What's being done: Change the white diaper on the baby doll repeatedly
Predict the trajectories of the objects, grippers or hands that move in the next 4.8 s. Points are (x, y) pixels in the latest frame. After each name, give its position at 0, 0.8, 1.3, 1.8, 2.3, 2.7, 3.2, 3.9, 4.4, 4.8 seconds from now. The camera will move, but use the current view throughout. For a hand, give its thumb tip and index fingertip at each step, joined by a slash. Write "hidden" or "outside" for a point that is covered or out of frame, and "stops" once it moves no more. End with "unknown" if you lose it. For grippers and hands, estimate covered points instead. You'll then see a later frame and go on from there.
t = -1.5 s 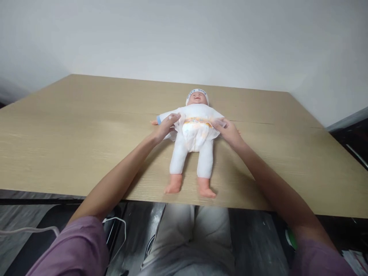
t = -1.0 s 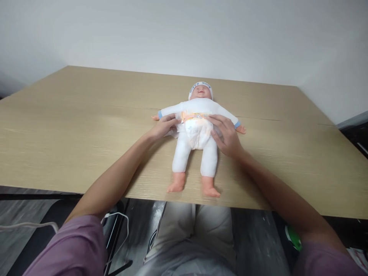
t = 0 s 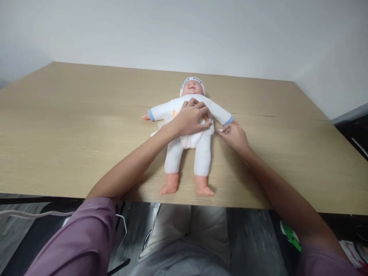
left hand: (210, 126)/(209, 121) (208, 130)/(209, 110) (201, 120)/(208, 102) (161, 130)/(152, 128) (157, 116)/(153, 121) (182, 109)/(181, 118) (179, 112)/(175, 112) (179, 151)/(176, 150) (185, 145)/(175, 147) (183, 145)/(176, 146)
right hand: (214, 130)/(222, 133) (203, 111)/(213, 121) (204, 132)/(197, 116) (194, 123)/(187, 114) (174, 117)/(178, 112) (174, 117)/(177, 104) (182, 111)/(178, 103) (194, 152)/(194, 153) (192, 152)/(191, 148) (188, 155)/(188, 148)

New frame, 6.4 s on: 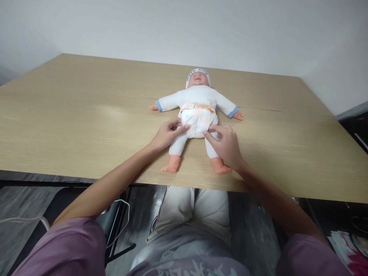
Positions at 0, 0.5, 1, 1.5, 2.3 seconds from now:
baby doll in white outfit: (197, 112) (197, 112) (198, 114) (222, 185) outside
white diaper with orange print: (197, 120) (198, 121) (198, 121) (234, 193) (222, 268)
left hand: (191, 127)/(187, 129) (183, 120)/(181, 123) (180, 106)/(172, 99) (179, 186)/(171, 177) outside/(180, 272)
right hand: (204, 132)/(206, 131) (218, 124)/(218, 126) (219, 108)/(223, 101) (226, 149)/(224, 139) (220, 229)/(216, 217)

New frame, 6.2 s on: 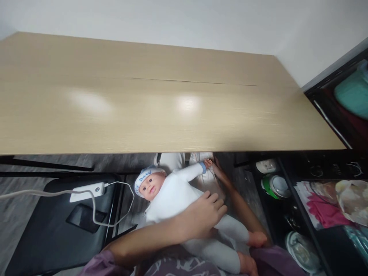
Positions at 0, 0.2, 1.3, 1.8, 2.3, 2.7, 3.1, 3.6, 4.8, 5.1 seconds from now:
baby doll in white outfit: (190, 209) (191, 209) (188, 207) (187, 207) (187, 206) (188, 211) (189, 224) (198, 209) (187, 125) (186, 106)
left hand: (218, 229)/(220, 213) (219, 230)/(220, 215) (215, 226)/(217, 209) (217, 226)/(218, 209) (217, 225)/(219, 208) (217, 235)/(223, 220) (200, 264)/(203, 259) (152, 209)/(134, 188) (158, 113)/(148, 108) (160, 95)/(149, 93)
right hand: (208, 157)/(210, 153) (205, 160)/(207, 153) (194, 157)/(193, 157) (198, 168)/(198, 155) (201, 168)/(205, 153) (190, 180)/(179, 167) (185, 182)/(177, 181) (215, 169)/(208, 154) (214, 113)/(215, 107) (211, 97)/(212, 90)

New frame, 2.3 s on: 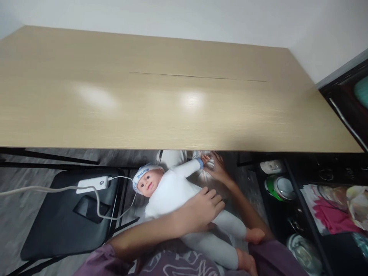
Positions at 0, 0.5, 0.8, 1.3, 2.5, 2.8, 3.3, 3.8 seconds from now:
baby doll in white outfit: (187, 204) (189, 209) (188, 223) (198, 208) (190, 122) (189, 102) (189, 83) (187, 78)
left hand: (217, 225)/(220, 208) (217, 235)/(223, 220) (198, 264)/(201, 260) (152, 206)/(135, 185) (161, 109)/(151, 104) (163, 90)/(152, 88) (157, 72)/(149, 64) (148, 73)/(144, 69)
right hand: (203, 167)/(208, 151) (192, 178)/(180, 165) (186, 181)/(178, 178) (218, 169)/(210, 154) (219, 111)/(220, 104) (216, 93)/(217, 86) (214, 75)/(218, 68) (220, 79)/(225, 66)

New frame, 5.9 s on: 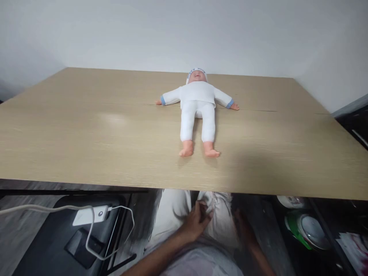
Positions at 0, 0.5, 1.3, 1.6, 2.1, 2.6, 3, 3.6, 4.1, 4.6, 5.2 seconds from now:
baby doll in white outfit: (197, 103) (197, 103) (197, 103) (197, 103) (197, 103) (197, 103) (197, 103) (197, 103) (197, 101) (195, 94) (193, 97)
white diaper with orange print: (219, 216) (221, 239) (205, 238) (204, 220) (203, 219) (200, 186) (199, 186) (198, 188) (201, 191) (194, 140) (192, 130)
left hand: (214, 215)/(208, 208) (226, 228)/(221, 215) (206, 254)/(202, 218) (205, 237)/(203, 217) (206, 233)/(203, 217) (175, 178)/(173, 171) (154, 180)/(149, 182) (192, 141)/(213, 141) (205, 127)/(217, 119) (211, 99)/(212, 87) (207, 106)/(210, 91)
right hand: (225, 211)/(218, 208) (227, 225)/(223, 224) (211, 242)/(214, 237) (213, 230)/(216, 231) (197, 192)/(196, 176) (187, 185)/(187, 164) (186, 185)/(188, 164) (187, 184)/(186, 163) (185, 170)/(186, 148) (180, 123)/(184, 113) (197, 118)/(194, 117)

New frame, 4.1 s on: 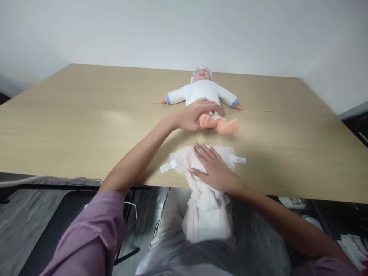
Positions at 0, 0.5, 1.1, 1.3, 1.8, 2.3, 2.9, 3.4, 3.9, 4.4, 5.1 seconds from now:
white diaper with orange print: (206, 190) (199, 139) (197, 129) (198, 130) (198, 130) (198, 127) (198, 130) (204, 109) (201, 109) (203, 119) (201, 120)
left hand: (212, 127)/(224, 120) (219, 100)/(220, 87) (215, 107)/(218, 91) (211, 122)/(217, 108) (182, 141)/(190, 130) (176, 138)/(188, 133) (191, 149)/(192, 130) (195, 97)/(192, 99) unknown
right hand: (190, 169)/(191, 147) (185, 122)/(188, 112) (202, 117)/(199, 116) (214, 123)/(217, 111) (221, 135)/(209, 132) (221, 135)/(209, 136) (204, 150)/(204, 130) (216, 101)/(214, 103) (212, 96)/(211, 101) (225, 112)/(224, 111) (221, 125)/(215, 112)

